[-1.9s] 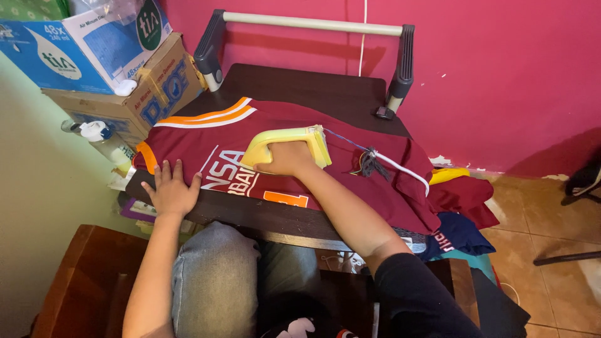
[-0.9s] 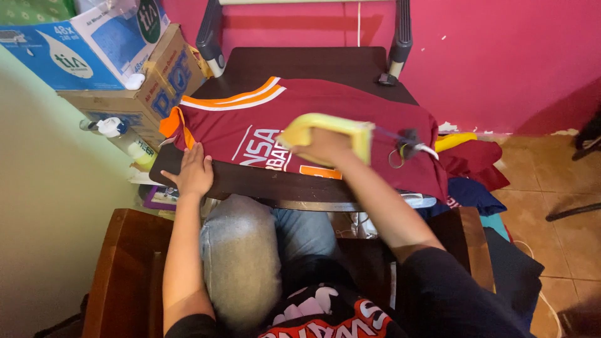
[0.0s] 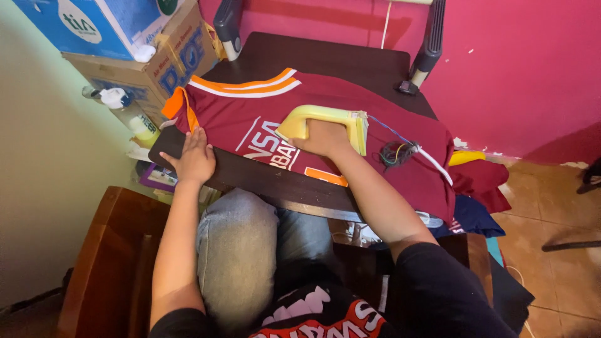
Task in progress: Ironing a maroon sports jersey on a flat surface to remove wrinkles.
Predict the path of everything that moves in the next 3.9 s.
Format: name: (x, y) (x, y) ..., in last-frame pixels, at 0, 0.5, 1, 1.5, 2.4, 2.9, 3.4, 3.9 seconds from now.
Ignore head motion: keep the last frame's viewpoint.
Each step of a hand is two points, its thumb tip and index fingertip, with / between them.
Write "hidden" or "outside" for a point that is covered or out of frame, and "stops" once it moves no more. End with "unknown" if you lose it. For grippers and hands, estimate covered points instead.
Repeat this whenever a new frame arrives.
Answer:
yellow clothes iron: (324, 128) (327, 128) (328, 130) (331, 129) (368, 127) (404, 153) (234, 131) (236, 125)
maroon sports jersey: (312, 141) (312, 141) (312, 141) (312, 141) (314, 138) (335, 151) (329, 141) (329, 141)
left hand: (209, 146)/(203, 129) (210, 146)/(203, 130) (211, 146)/(204, 130) (214, 125)/(202, 119) (169, 130)/(167, 131) (217, 158)/(198, 130) (214, 173)/(198, 148) (210, 166)/(183, 136)
right hand: (291, 146)/(306, 126) (295, 151)/(307, 129) (296, 149)/(309, 131) (298, 149)/(313, 130) (328, 135)/(356, 121) (348, 155)/(392, 144) (205, 149)/(222, 128) (211, 151)/(220, 124)

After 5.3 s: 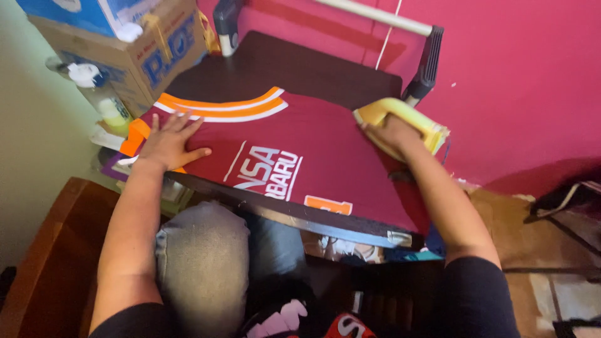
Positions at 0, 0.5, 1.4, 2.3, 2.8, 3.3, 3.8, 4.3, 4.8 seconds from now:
yellow clothes iron: (402, 126) (297, 122) (301, 120) (313, 117) (384, 128) (260, 140) (259, 137) (264, 147) (348, 187)
maroon sports jersey: (302, 155) (292, 162) stops
left hand: (212, 150)/(203, 120) (232, 162)/(201, 129) (196, 153)/(168, 126) (220, 151)/(200, 125) (205, 149)/(192, 121) (201, 187)/(197, 169) (167, 161)/(154, 151) (181, 169)/(172, 156) (188, 180)/(182, 164)
right hand: (361, 129)/(387, 123) (262, 133)/(281, 119) (275, 135)/(286, 117) (278, 125)/(300, 111) (348, 126)/(371, 118) (223, 153)/(249, 136) (220, 148)/(245, 133) (226, 163)/(252, 142) (299, 194)/(333, 181)

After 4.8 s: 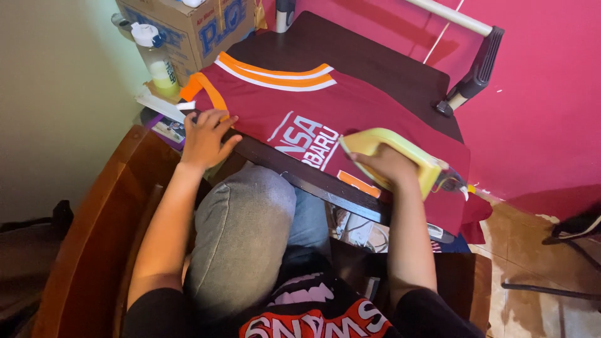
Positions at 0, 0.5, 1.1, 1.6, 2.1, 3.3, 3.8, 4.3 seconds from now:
yellow clothes iron: (393, 159) (438, 175) (290, 98) (336, 132) (281, 96) (309, 115) (411, 151) (316, 119)
maroon sports jersey: (340, 133) (372, 148) (370, 145) (370, 145) (370, 145) (349, 134) (322, 124) (322, 124)
left hand: (240, 136)/(236, 120) (252, 123)/(244, 113) (240, 115)/(235, 103) (243, 122)/(236, 106) (244, 118)/(233, 103) (252, 92)/(235, 75) (223, 91)/(207, 74) (239, 101)/(230, 84)
right hand: (348, 158)/(377, 154) (384, 171)/(415, 174) (258, 104)/(277, 87) (300, 138)/(324, 125) (250, 105)/(267, 83) (279, 127)/(296, 117) (387, 171)/(393, 162) (292, 141)/(299, 120)

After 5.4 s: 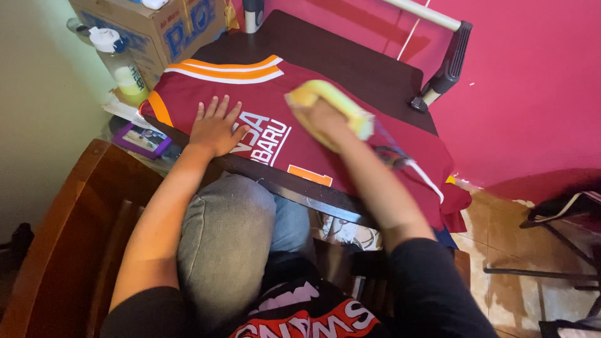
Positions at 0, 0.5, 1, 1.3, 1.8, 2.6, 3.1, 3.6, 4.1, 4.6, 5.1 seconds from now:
yellow clothes iron: (330, 111) (436, 152) (430, 153) (443, 152) (427, 152) (406, 168) (404, 165) (395, 173) (397, 168) (400, 171) (401, 164)
left hand: (247, 126)/(239, 105) (246, 127)/(246, 112) (245, 133)/(237, 110) (246, 133)/(237, 109) (247, 134)/(238, 110) (245, 134)/(236, 111) stops
right hand: (291, 109)/(313, 109) (396, 147)/(417, 160) (394, 147)/(409, 155) (410, 143)/(428, 149) (392, 150)/(406, 154) (376, 186)/(390, 183) (371, 176)/(384, 177) (362, 190)/(368, 170) (368, 179)/(379, 176) (377, 191)/(381, 177) (368, 178)/(380, 173)

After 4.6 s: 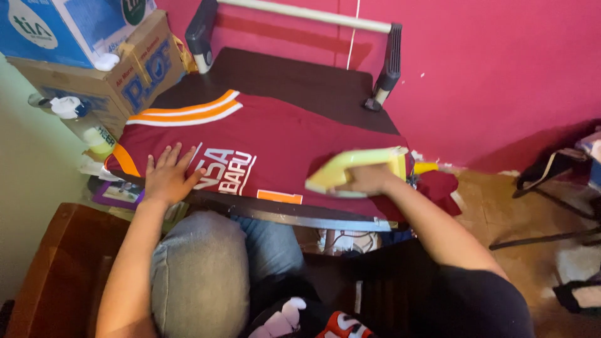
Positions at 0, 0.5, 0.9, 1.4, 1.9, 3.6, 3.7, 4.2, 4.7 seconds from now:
yellow clothes iron: (360, 170) (358, 164) (365, 155) (365, 151) (367, 152) (361, 151) (353, 150) (248, 133) (335, 118)
left hand: (202, 170)/(195, 149) (203, 168)/(194, 146) (202, 166)/(194, 137) outside/(317, 262) unknown
right hand: (342, 194)/(345, 179) (329, 184)/(343, 176) (336, 176)/(352, 168) (334, 170)/(355, 164) (335, 168)/(357, 162) (326, 164)/(356, 162) (319, 164)/(344, 161) (219, 149)/(237, 139) (300, 124)/(320, 116)

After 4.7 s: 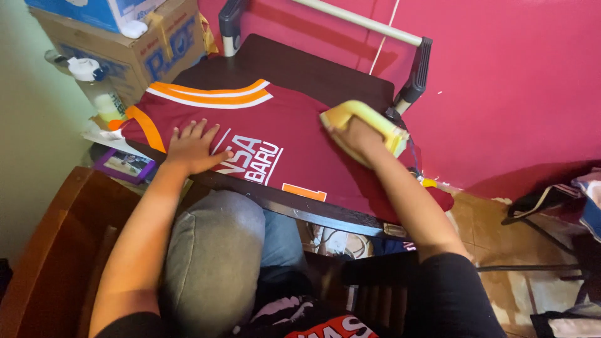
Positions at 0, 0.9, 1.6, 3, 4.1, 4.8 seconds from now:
yellow clothes iron: (364, 131) (303, 113) (318, 114) (313, 112) (236, 108) (383, 156)
maroon sports jersey: (289, 147) (289, 147) (289, 147) (289, 147) (313, 154) (327, 155)
left hand: (229, 151)/(217, 127) (239, 139)/(217, 113) (212, 132)/(188, 114) (264, 155)/(265, 141) (200, 131)/(185, 115) (213, 142)/(191, 120)
right hand: (330, 132)/(348, 126) (272, 120)/(288, 112) (287, 115)/(308, 110) (279, 122)/(303, 112) (204, 118)/(223, 99) (342, 154)/(368, 145)

